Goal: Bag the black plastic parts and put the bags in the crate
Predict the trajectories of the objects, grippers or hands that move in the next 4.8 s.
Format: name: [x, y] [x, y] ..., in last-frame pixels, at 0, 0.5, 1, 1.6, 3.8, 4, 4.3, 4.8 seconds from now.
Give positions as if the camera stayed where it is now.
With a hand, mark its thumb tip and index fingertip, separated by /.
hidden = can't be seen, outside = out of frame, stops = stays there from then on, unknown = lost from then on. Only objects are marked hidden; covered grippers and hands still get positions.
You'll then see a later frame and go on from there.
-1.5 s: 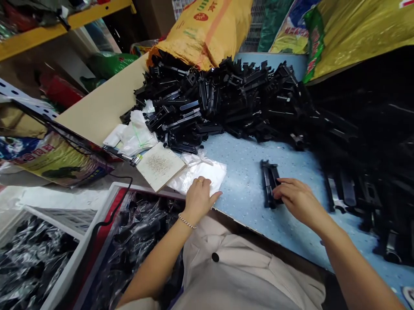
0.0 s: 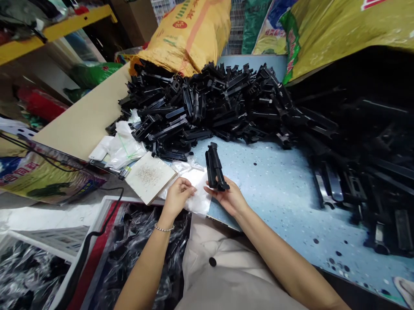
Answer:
bunch of black plastic parts: [215, 168] [214, 169] [210, 200] [166, 232] hidden hidden hidden hidden
clear plastic bag: [196, 191] [198, 191] [198, 184] [165, 225] hidden hidden hidden hidden
left hand: [197, 190]/[191, 187] [190, 194]/[197, 192] [188, 197]/[196, 177] [163, 234]/[169, 218] [215, 177]/[207, 163] [212, 183]/[206, 172] [199, 191]/[194, 181] [216, 198]/[213, 189]
right hand: [215, 179]/[215, 179] [212, 182]/[214, 180] [218, 206]/[210, 214] [201, 215]/[197, 202] unknown

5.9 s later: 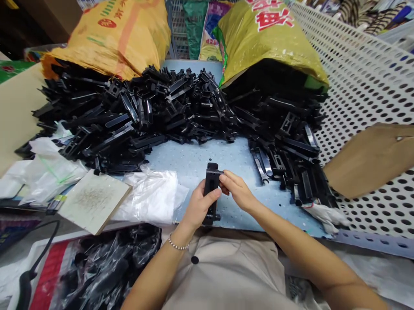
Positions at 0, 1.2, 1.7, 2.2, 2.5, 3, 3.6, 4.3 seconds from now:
bunch of black plastic parts: [211, 193] hidden hidden [211, 201] [211, 201] [211, 201] [210, 192] [235, 198]
bunch of black plastic parts: hidden [220, 180] [213, 197] [187, 195] [196, 197] [217, 192] stops
bunch of black plastic parts: hidden hidden hidden hidden [265, 157] [221, 213] [181, 199] [197, 184]
left hand: [220, 190]/[217, 187] [227, 183]/[218, 170] [214, 187]/[217, 188] [193, 189]/[189, 182] [195, 191]/[191, 175] [224, 191]/[225, 187] [183, 182]/[183, 178] [206, 187]/[203, 175]
right hand: [220, 175]/[222, 187] [233, 204]/[232, 187] [227, 175]/[225, 185] [246, 175]/[246, 172] [271, 170]/[269, 158] [228, 189]/[227, 183] [208, 208]/[207, 208] [270, 178]/[274, 166]

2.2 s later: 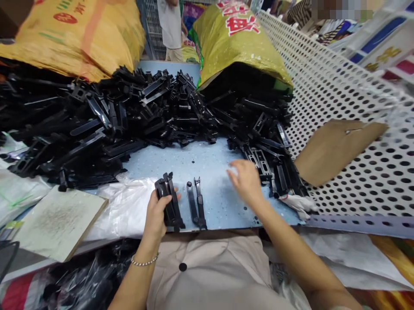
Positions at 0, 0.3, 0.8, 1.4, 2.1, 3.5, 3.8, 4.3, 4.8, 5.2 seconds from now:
bunch of black plastic parts: [196, 204] [196, 204] [196, 204] [193, 196] [214, 201] stops
bunch of black plastic parts: [169, 201] [180, 203] [209, 184] stops
bunch of black plastic parts: hidden [244, 156] [203, 216] [162, 208] [179, 189] [201, 182] stops
bunch of black plastic parts: hidden hidden hidden hidden [251, 167] [164, 199] [174, 193] [170, 185] stops
bunch of black plastic parts: hidden hidden hidden hidden hidden [236, 143] [240, 150] [192, 195] [185, 195] [158, 192]
left hand: [176, 195]/[172, 188] [179, 196]/[173, 180] [206, 193]/[208, 188] [164, 189]/[164, 184] [189, 191]/[186, 179] [164, 186]/[163, 179] [171, 183]/[172, 176] [201, 184]/[200, 180] [192, 184]/[189, 177] [167, 185]/[156, 172]
right hand: [228, 175]/[228, 171] [251, 167]/[249, 156] [210, 191]/[210, 184] [192, 213]/[191, 213] [250, 175]/[253, 163] [233, 146]/[239, 135] [245, 162]/[248, 149] [214, 201]/[208, 187] [198, 212]/[200, 214] [202, 207]/[199, 202]

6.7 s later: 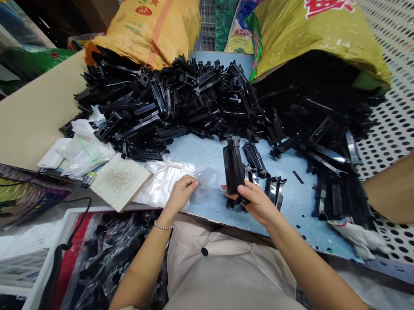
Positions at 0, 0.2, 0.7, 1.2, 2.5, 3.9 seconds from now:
bunch of black plastic parts: [233, 203] [233, 203] [233, 203] [233, 203] [233, 203] [220, 190]
bunch of black plastic parts: [234, 168] [218, 169] [234, 164] [223, 166] [203, 199] hidden
clear plastic bag: [207, 185] [205, 190] [206, 178] [207, 191] [202, 195] hidden
left hand: [199, 183]/[199, 189] [202, 185]/[201, 185] [206, 184]/[204, 186] [205, 192]/[208, 190] [202, 218]/[211, 205] [170, 190]/[179, 186]
right hand: [236, 188]/[228, 186] [226, 189]/[216, 188] [242, 179]/[230, 180] [225, 182]/[220, 187] [228, 211]/[215, 201] [213, 199]/[215, 187]

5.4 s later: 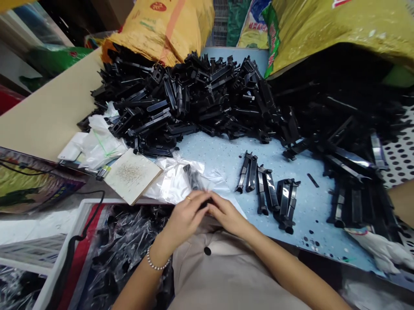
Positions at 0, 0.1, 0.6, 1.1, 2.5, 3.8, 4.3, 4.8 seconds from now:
bunch of black plastic parts: [267, 190] [267, 190] [267, 190] [267, 190] hidden [253, 193] [245, 185] [217, 172]
bunch of black plastic parts: [246, 172] [246, 172] [246, 172] [246, 172] [265, 210] hidden hidden hidden
bunch of black plastic parts: [197, 183] [190, 194] hidden hidden hidden hidden hidden hidden
clear plastic bag: [199, 182] [194, 194] hidden hidden hidden hidden hidden hidden
clear plastic bag: hidden [220, 187] [206, 190] [198, 186] [273, 183] hidden hidden hidden
left hand: [203, 210]/[213, 193] [183, 214]/[190, 196] [194, 231]/[196, 231] [209, 187]/[199, 194] [233, 185]/[239, 177] [173, 256]/[172, 259] [191, 184]/[189, 188] [191, 185]/[191, 185]
right hand: [208, 204]/[201, 195] [210, 211]/[202, 194] [211, 184]/[210, 186] [207, 180]/[208, 181] [273, 219]/[260, 211] [261, 197]/[262, 191] [249, 192]/[244, 190] [220, 179]/[217, 182]

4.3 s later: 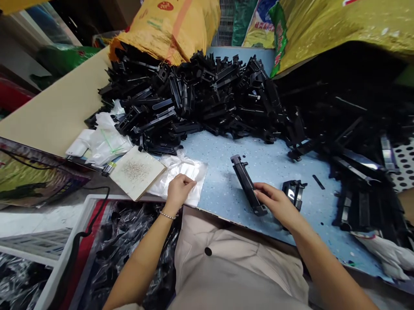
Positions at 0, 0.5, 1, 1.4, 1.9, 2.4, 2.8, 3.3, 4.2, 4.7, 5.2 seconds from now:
bunch of black plastic parts: [292, 198] [292, 198] [292, 198] [292, 198] [292, 198] [292, 198] [292, 198] [292, 198] [283, 209] [237, 170] [237, 172]
bunch of black plastic parts: [248, 185] [220, 171] [222, 172] [224, 174] [234, 168] [230, 160] [225, 166] [225, 186] hidden hidden hidden
clear plastic bag: [191, 179] [192, 180] [193, 180] [192, 175] [205, 183] [204, 185] [203, 187] [219, 181] hidden hidden hidden
left hand: [194, 182]/[192, 186] [194, 183]/[194, 184] [200, 184]/[195, 186] [189, 183]/[191, 183] [208, 186]/[206, 189] [211, 187]/[204, 188] [197, 185]/[206, 184] [218, 205]/[234, 183] [213, 196]/[209, 196] [215, 186]/[214, 190] [208, 185]/[209, 185]
right hand: [252, 192]/[247, 190] [224, 178]/[220, 181] [224, 179]/[222, 182] [225, 181]/[224, 184] [234, 177]/[231, 178] [233, 170]/[230, 172] [228, 174]/[226, 175] [228, 194]/[226, 196] [296, 195]/[281, 192] [235, 185]/[228, 186] [236, 185]/[232, 184]

